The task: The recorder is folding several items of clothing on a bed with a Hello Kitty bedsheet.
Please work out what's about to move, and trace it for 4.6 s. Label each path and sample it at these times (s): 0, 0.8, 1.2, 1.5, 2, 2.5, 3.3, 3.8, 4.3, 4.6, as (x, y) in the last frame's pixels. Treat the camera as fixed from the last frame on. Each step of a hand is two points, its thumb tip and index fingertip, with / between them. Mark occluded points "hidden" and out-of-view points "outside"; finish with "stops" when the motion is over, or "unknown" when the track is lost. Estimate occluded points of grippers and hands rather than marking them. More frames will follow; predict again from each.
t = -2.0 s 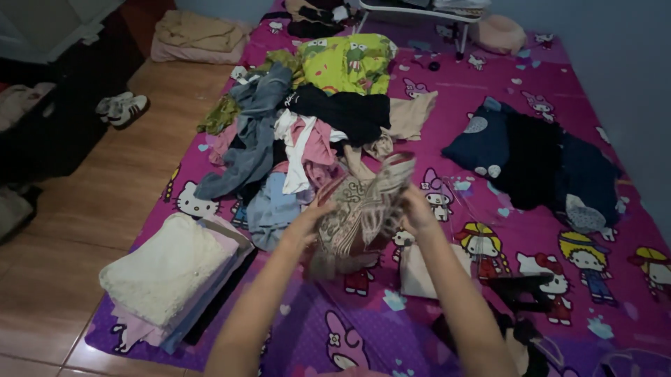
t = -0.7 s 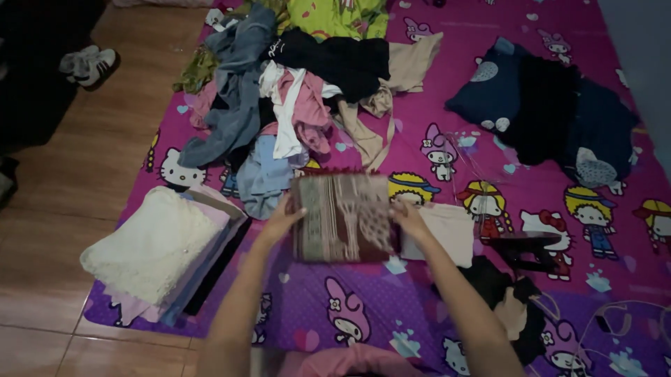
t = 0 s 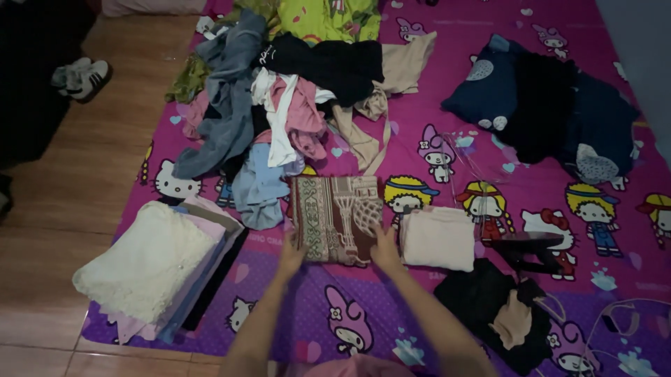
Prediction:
brown patterned prayer mat: (337, 219) (341, 215) (340, 264) (332, 261) (443, 254) (477, 264) (573, 293) (488, 290) (493, 287) (493, 287)
bunch of small black and beige garments: (510, 317) (510, 317) (510, 317) (510, 317) (510, 317) (510, 317) (651, 368) (554, 294) (533, 299) (538, 324)
left hand: (308, 244)/(297, 228) (302, 227)/(305, 224) (306, 268)/(299, 265) (307, 270)/(294, 260) (399, 257)/(400, 239) (433, 254)/(439, 244) (509, 266)/(515, 260) (466, 284)/(465, 271) (439, 256)/(444, 250) (350, 235)/(353, 226)
right hand: (376, 245)/(375, 221) (386, 217)/(390, 205) (381, 265)/(385, 266) (368, 266)/(378, 256) (499, 298)/(501, 279) (472, 307)/(495, 286) outside/(634, 376) (537, 330)/(540, 302) (536, 303)/(546, 290) (449, 251)/(448, 237)

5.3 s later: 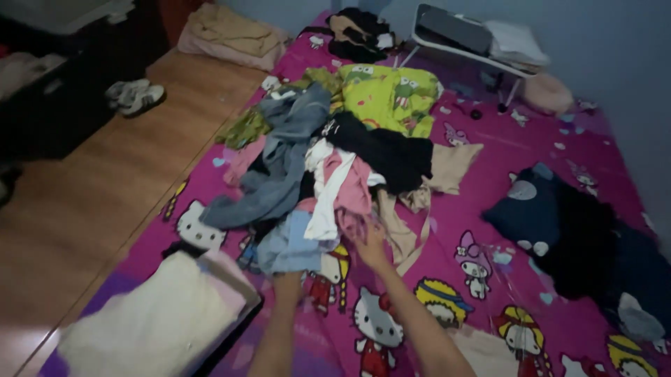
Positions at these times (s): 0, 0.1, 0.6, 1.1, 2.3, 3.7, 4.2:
black T-shirt with white script: (380, 149) (380, 149) (380, 149) (379, 167) (353, 236) (339, 329) (346, 354)
pink garment: (353, 199) (346, 194) (335, 222) (328, 267) stops
left hand: (303, 276)/(301, 256) (300, 268)/(299, 251) (300, 294)/(301, 264) (295, 287)/(291, 263) (293, 275)/(286, 264) (311, 304)/(296, 276) (348, 320)/(355, 304)
right hand: (352, 238)/(365, 214) (348, 218)/(363, 195) (336, 262)/(331, 265) (371, 201)/(371, 198) (341, 343)/(341, 340) (375, 321)/(357, 306) (422, 318)/(416, 281)

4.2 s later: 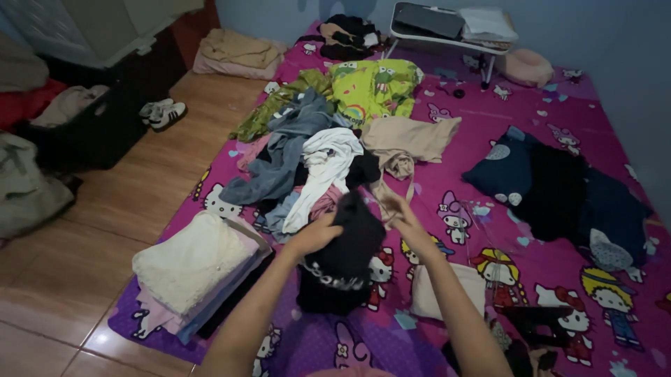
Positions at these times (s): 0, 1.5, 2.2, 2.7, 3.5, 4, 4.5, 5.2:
black T-shirt with white script: (341, 257) (360, 226) (372, 147) (367, 171) (398, 152) (358, 286) (360, 259) (355, 289)
left hand: (339, 230)/(345, 223) (307, 190)/(304, 183) (289, 113)/(289, 84) (321, 114)/(330, 107) (372, 84)/(401, 98) (328, 322)/(351, 329) (341, 276)/(333, 272) (341, 282)/(340, 286)
right hand: (390, 220)/(386, 197) (461, 180)/(461, 173) (511, 104)/(508, 87) (466, 121)/(450, 113) (498, 95)/(462, 91) (371, 324)/(364, 335) (384, 270)/(390, 263) (378, 278)/(367, 285)

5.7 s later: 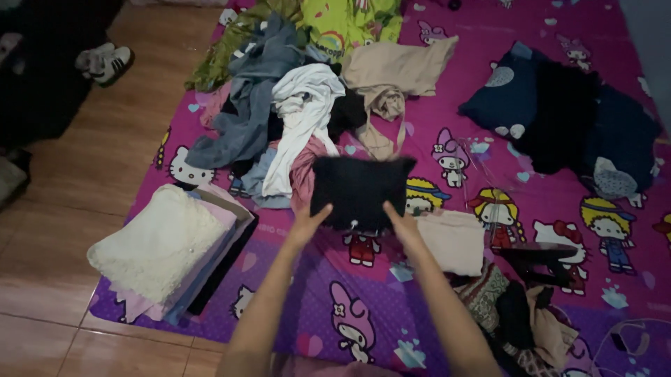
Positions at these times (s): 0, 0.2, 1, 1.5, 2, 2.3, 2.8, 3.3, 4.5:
brown patterned prayer mat: (483, 296) (483, 296) (483, 296) (483, 296) (546, 320) (646, 332) (501, 315) (496, 312) hidden
black T-shirt with white script: (359, 194) (351, 248) (411, 250) (468, 280) (469, 277) (489, 301) (461, 326) stops
bunch of small black and beige garments: (533, 325) (533, 325) (533, 325) (525, 317) (566, 333) outside (521, 326) (523, 325) hidden
left hand: (330, 207)/(327, 198) (326, 252)/(313, 253) (383, 240)/(388, 238) (447, 260)/(449, 256) (444, 251)/(446, 255) (471, 278)/(476, 284) (469, 269)/(480, 282) (463, 290)/(460, 281) (311, 211)/(295, 202)
right hand: (383, 206)/(397, 203) (374, 255)/(389, 264) (464, 293)/(499, 264) (502, 330)/(512, 302) (552, 346)/(578, 328) outside (521, 345)/(517, 317) (491, 351)/(521, 306) (335, 179)/(332, 162)

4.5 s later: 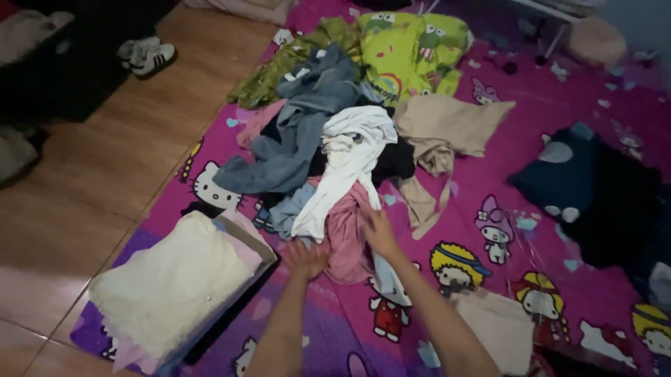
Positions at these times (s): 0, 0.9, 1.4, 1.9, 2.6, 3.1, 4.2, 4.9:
white printed T-shirt: (348, 162) (335, 157) (364, 188) (369, 269) outside (423, 318) (507, 318) outside
left hand: (329, 251)/(311, 237) (319, 244)/(301, 231) (326, 247)/(306, 225) (323, 230)/(325, 219) (454, 337)/(459, 288) (338, 223)/(339, 208) (356, 195)/(365, 178) (547, 287)/(548, 279)
right hand: (365, 225)/(365, 206) (353, 168)/(355, 166) (419, 223)/(406, 221) (401, 321)/(399, 311) (488, 293)/(475, 282) (529, 249)/(529, 245) outside/(667, 243) (630, 254)/(600, 258)

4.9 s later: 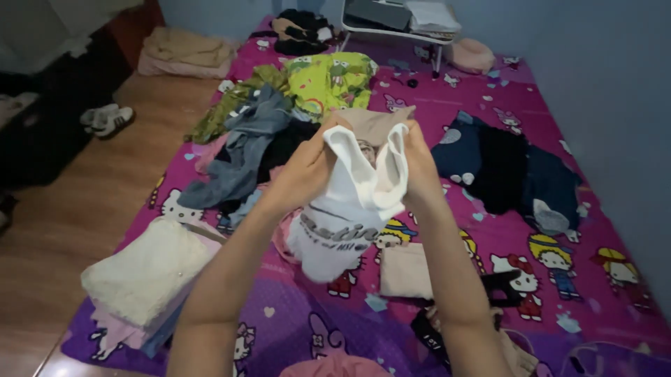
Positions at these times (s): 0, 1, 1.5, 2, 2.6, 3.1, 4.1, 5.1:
white printed T-shirt: (351, 204) (350, 238) (343, 247) (336, 243) (329, 277) (326, 291) (327, 295) (324, 283)
left hand: (339, 138)/(347, 140) (333, 262)/(348, 263) (331, 211)/(330, 201) (314, 258)/(308, 258) (291, 292)/(286, 299) (307, 282)/(313, 288) (292, 291)/(283, 284) (297, 288)/(299, 294)
right hand: (400, 131)/(391, 139) (365, 260)/(358, 260) (381, 206)/(384, 204) (348, 274)/(353, 270) (357, 302)/(359, 303) (345, 283)/(342, 296) (357, 302)/(369, 295) (355, 287)/(357, 294)

